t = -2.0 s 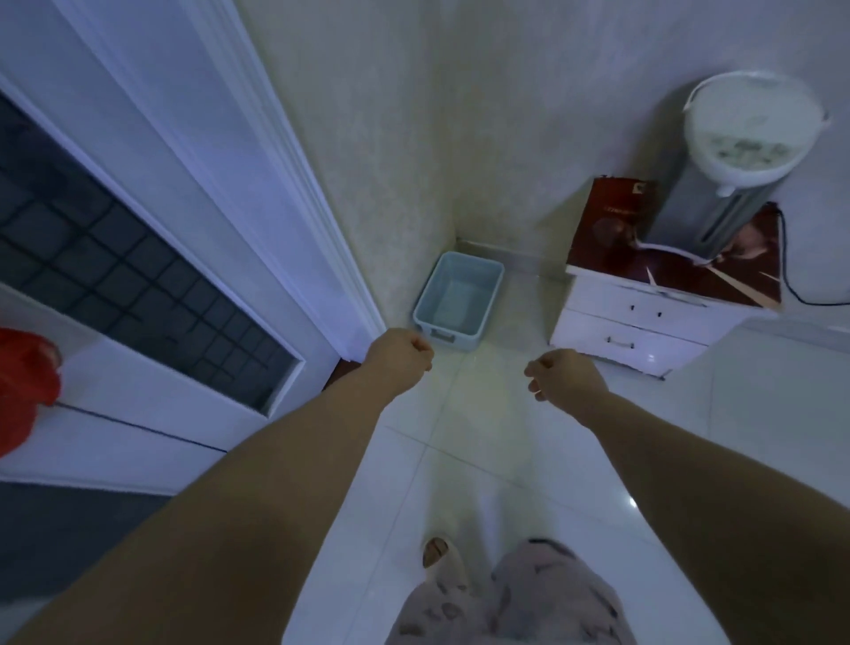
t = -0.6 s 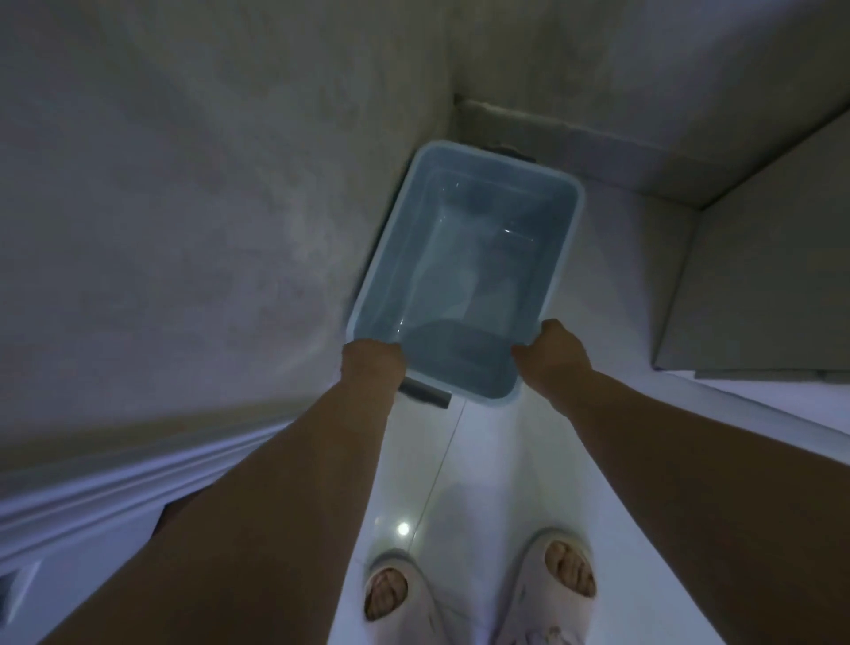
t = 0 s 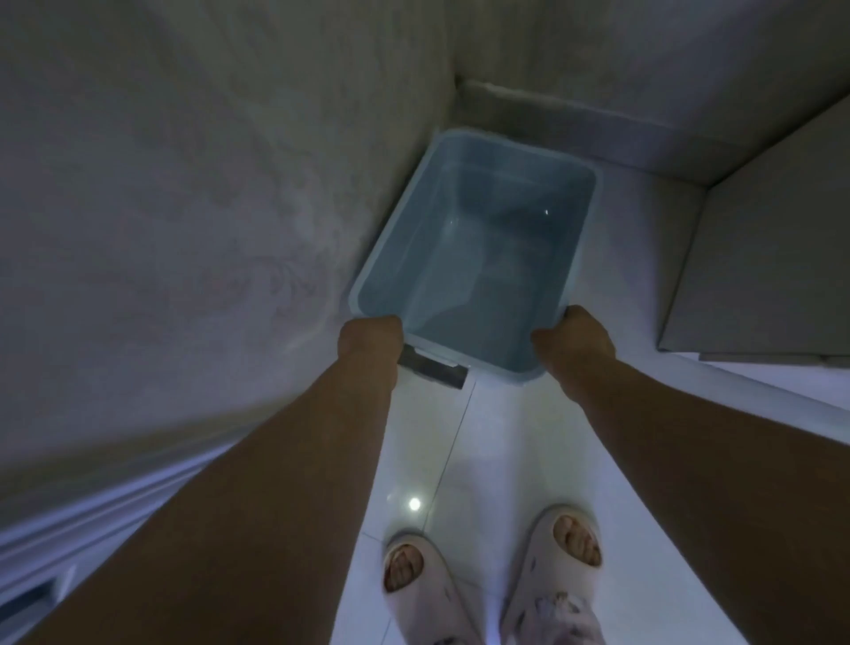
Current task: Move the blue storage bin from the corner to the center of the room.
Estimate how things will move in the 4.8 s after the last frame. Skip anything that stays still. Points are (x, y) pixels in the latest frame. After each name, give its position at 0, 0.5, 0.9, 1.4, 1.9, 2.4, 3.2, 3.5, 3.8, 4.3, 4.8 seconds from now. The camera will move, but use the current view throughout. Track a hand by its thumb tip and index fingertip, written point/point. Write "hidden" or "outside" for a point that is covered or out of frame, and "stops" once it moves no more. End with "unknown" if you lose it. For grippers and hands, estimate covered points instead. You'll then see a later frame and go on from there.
blue storage bin: (478, 258) (512, 323) hidden hidden hidden hidden hidden hidden hidden hidden hidden
right hand: (542, 332)/(557, 320) (645, 429)/(642, 400) unknown

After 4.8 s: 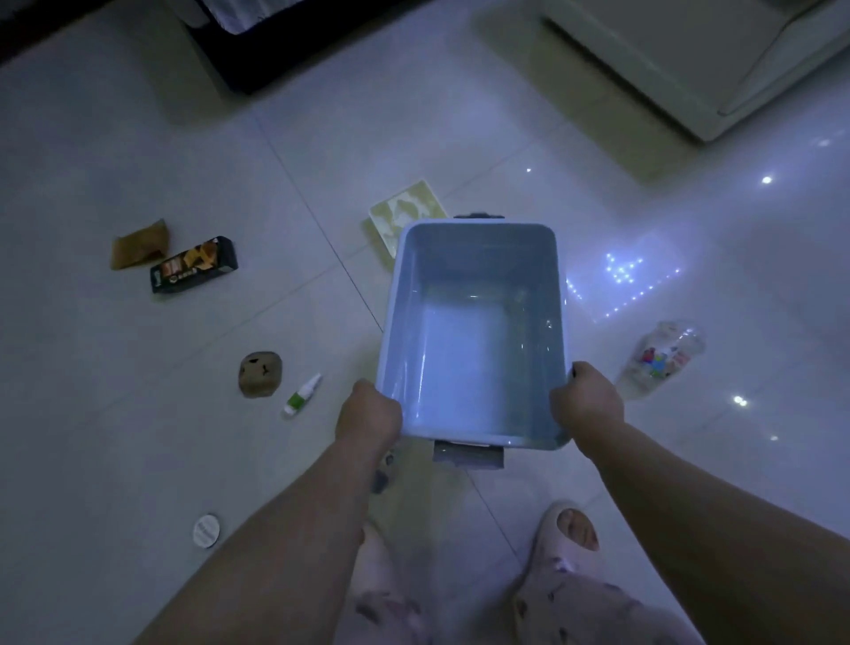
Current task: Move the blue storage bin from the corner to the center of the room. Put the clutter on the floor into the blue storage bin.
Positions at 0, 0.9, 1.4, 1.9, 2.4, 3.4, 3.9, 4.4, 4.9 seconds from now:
blue storage bin: (475, 334) (479, 286) (492, 283) stops
clear bottle with purple cap: (384, 471) (384, 471) (384, 471) (389, 401) (358, 300) (461, 309) (439, 322) stops
left hand: (375, 406)/(370, 398) (408, 326)/(410, 343) (411, 416)/(390, 412) (401, 364)/(383, 358) (350, 301)/(340, 310) (391, 289)/(392, 298) unknown
right hand: (566, 392)/(564, 382) (508, 335)/(536, 302) (438, 319)/(431, 307) (440, 316)/(428, 300) (417, 310)/(406, 295) (450, 305)/(467, 305) (442, 317)/(445, 309) (378, 319)/(364, 315) (336, 369)/(325, 371)

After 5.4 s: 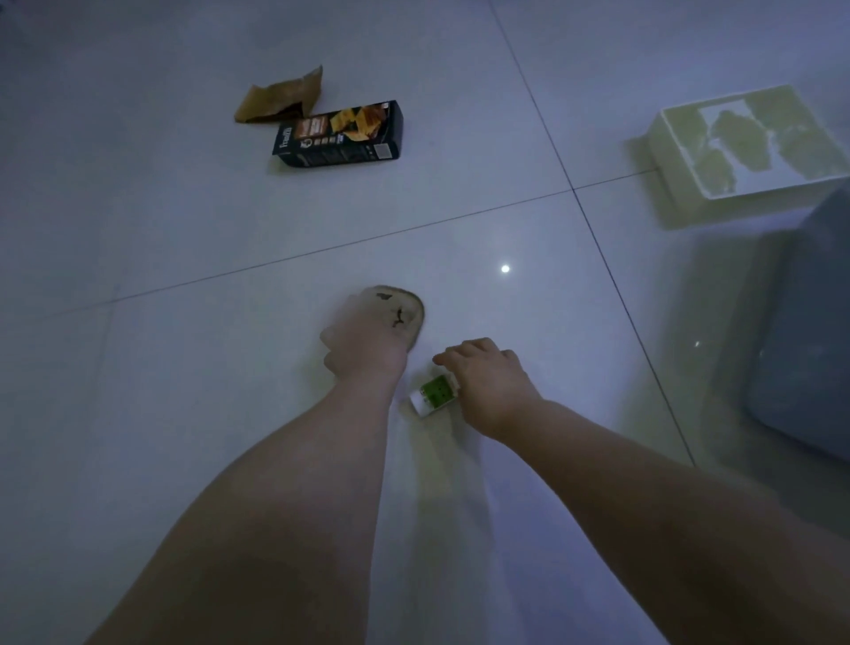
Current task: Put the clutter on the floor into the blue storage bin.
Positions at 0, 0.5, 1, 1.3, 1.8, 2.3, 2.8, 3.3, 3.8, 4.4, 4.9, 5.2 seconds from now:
brown animal-face mold: (390, 317) (412, 350) (512, 290) (700, 165) outside outside outside outside outside stops
small white bottle with green label: (437, 392) (467, 397) (585, 309) (803, 208) outside (848, 385) (807, 384) stops
left hand: (400, 323)/(348, 297) (425, 372)/(374, 336) (544, 296)/(467, 292) (739, 184)/(635, 169) outside outside outside outside outside outside outside outside
right hand: (464, 381)/(436, 349) (501, 404)/(490, 383) (657, 329)/(639, 296) outside outside outside outside outside outside outside outside outside

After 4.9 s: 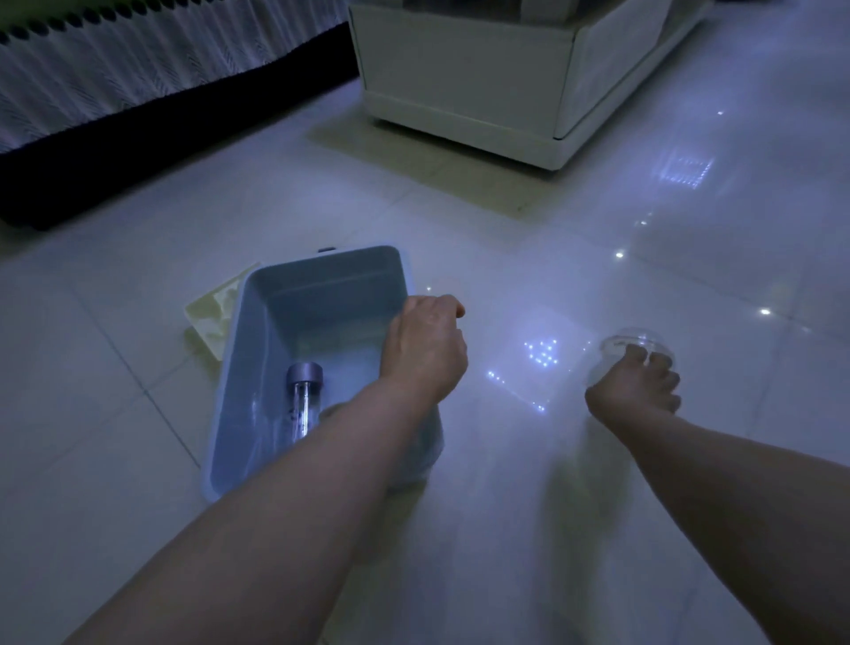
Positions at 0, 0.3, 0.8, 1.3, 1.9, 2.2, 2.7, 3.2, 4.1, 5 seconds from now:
clear plastic cup with colorful print: (635, 356) (630, 370) (575, 356) (461, 233) (368, 335) (344, 376) (391, 322) stops
pale yellow molded tray: (216, 317) (216, 317) (216, 317) (216, 317) (216, 317) (216, 317) (216, 317) (216, 317) (216, 317) (231, 337)
left hand: (452, 321)/(457, 299) (461, 319)/(465, 301) (432, 329)/(438, 311) (263, 354)/(279, 318) (221, 401)/(219, 366) (231, 404)/(232, 373) (226, 417)/(217, 384) (255, 388)/(246, 358) (242, 326)/(259, 338) (236, 383)/(235, 384)
right hand: (604, 386)/(637, 353) (604, 393)/(669, 375) (545, 386)/(606, 388) (417, 273)/(486, 254) (326, 364)/(376, 358) (353, 383)/(366, 385) (346, 384)/(349, 355) (398, 366)/(398, 322) (363, 336)/(367, 299) (352, 352)/(347, 322)

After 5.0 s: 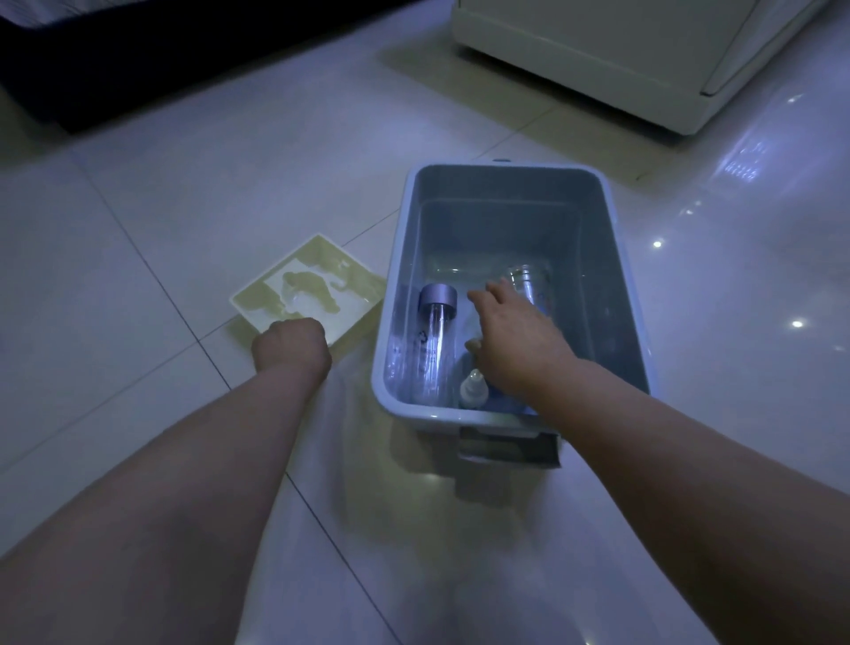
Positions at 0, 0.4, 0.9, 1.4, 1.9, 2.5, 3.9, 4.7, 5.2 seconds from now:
pale yellow molded tray: (308, 293) (317, 294) (290, 250) (502, 237) (527, 271) (126, 478) stops
left hand: (313, 350)/(310, 350) (304, 337)/(307, 338) (298, 302)/(291, 308) (440, 284)/(443, 270) (441, 308)/(457, 287) (285, 308)/(289, 289) outside outside outside
right hand: (479, 336)/(471, 296) (486, 345)/(500, 306) (540, 356)/(544, 303) (587, 365)/(615, 278) (620, 380)/(641, 284) (498, 376)/(504, 289) outside outside outside

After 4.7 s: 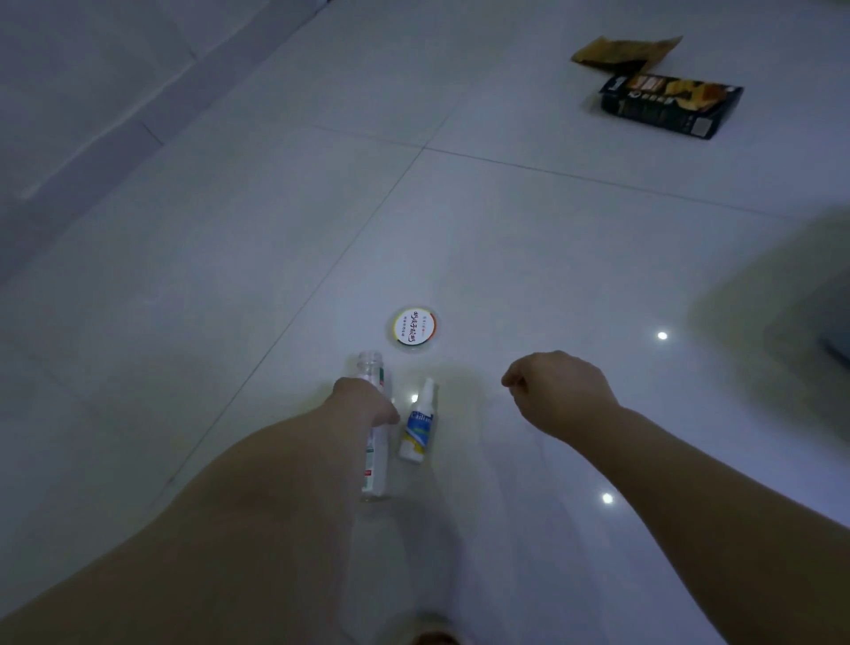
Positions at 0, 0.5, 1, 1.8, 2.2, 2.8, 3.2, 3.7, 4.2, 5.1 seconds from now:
blue storage bin: (839, 339) (839, 339) (839, 339) outside outside (761, 285) (765, 282) (760, 286) (756, 272) (754, 273)
glass bottle with red label: (373, 426) (429, 408) (463, 410) (461, 412) (455, 408) (473, 337) (676, 208) (712, 283) (722, 278) (722, 278)
small white bottle with blue label: (418, 422) (418, 422) (418, 422) (418, 422) (418, 422) (418, 422) (418, 422) (418, 422) (418, 422) (473, 400)
left hand: (395, 400)/(352, 383) (450, 378)/(414, 369) (488, 387)/(458, 385) (488, 394)/(456, 385) (478, 388)/(454, 378) (493, 311)/(457, 310) (692, 165)/(619, 165) (712, 258)/(643, 212) (448, 330)/(431, 327) (477, 404)/(470, 405)
right hand: (515, 375)/(499, 373) (723, 342)/(701, 301) outside (759, 359)/(785, 308) (711, 370)/(721, 300) (650, 366)/(643, 297) (669, 396)/(689, 347) (697, 413)/(714, 371) (659, 368)/(680, 315) (659, 367)/(687, 317)

